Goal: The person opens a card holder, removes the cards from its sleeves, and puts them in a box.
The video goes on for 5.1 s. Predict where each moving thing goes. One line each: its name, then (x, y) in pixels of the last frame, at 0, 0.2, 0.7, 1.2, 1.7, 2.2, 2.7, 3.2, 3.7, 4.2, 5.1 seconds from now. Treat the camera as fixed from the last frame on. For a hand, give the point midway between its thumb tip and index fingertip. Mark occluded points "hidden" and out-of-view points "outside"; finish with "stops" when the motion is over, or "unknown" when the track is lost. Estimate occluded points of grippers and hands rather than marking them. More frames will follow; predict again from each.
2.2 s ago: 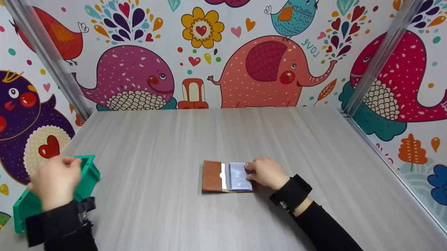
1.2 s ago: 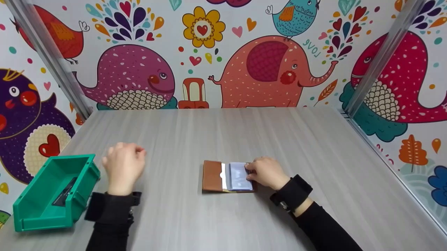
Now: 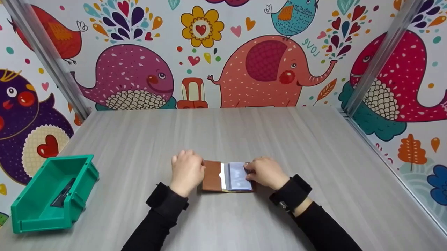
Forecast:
left hand: (202, 171) (205, 173) (205, 180) (206, 182) (206, 182) (206, 182) (205, 182) (205, 182) (206, 182) (206, 183) (217, 174)
right hand: (247, 178) (246, 178) (246, 178) (246, 177) (245, 173) (246, 169) (246, 171) (246, 174) (240, 180) (232, 182) (233, 183)

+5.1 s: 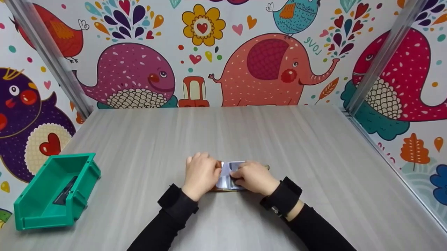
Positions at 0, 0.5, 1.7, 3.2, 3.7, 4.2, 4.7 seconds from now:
left hand: (218, 173) (220, 179) (210, 177) (204, 181) stops
right hand: (233, 182) (234, 183) (234, 182) (234, 182) (246, 171) stops

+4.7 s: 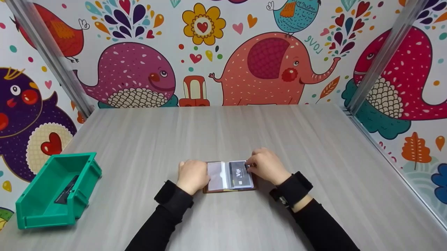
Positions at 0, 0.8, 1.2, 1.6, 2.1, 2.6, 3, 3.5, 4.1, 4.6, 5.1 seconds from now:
left hand: (205, 180) (204, 179) (210, 178) (222, 177) (223, 178) (224, 177) stops

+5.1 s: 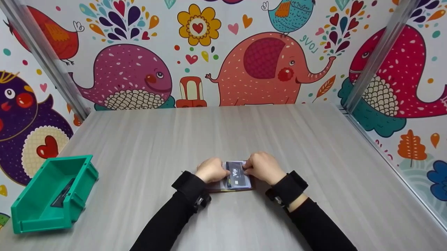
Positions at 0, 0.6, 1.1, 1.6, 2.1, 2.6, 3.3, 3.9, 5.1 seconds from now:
black VIP card: (236, 174) (231, 174) (226, 174) (222, 173) (218, 172) (209, 169) (177, 164) (143, 158) (56, 165)
left hand: (225, 176) (220, 176) (216, 176) (211, 175) (206, 174) (198, 171) (166, 168) (131, 162) (37, 174)

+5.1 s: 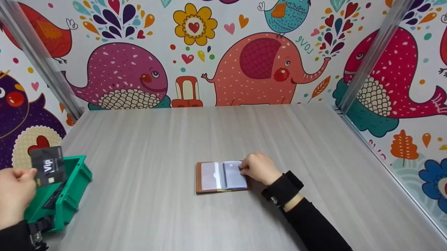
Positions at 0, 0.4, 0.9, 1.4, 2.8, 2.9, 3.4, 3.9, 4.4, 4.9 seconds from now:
black VIP card: (48, 166) (40, 172) (54, 197) stops
left hand: (28, 175) (22, 183) (32, 189) (41, 184) (148, 155) (156, 155) (188, 159) (204, 172) (205, 178) (206, 178)

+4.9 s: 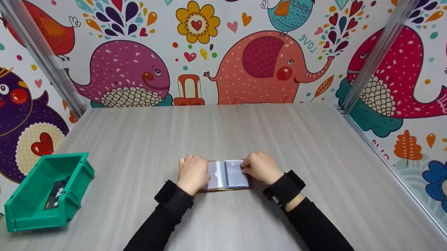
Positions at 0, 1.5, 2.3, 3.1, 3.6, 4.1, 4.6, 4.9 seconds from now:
right hand: (241, 172) (239, 163) (240, 166) (241, 167) (240, 169) (239, 172) (237, 174) (235, 175)

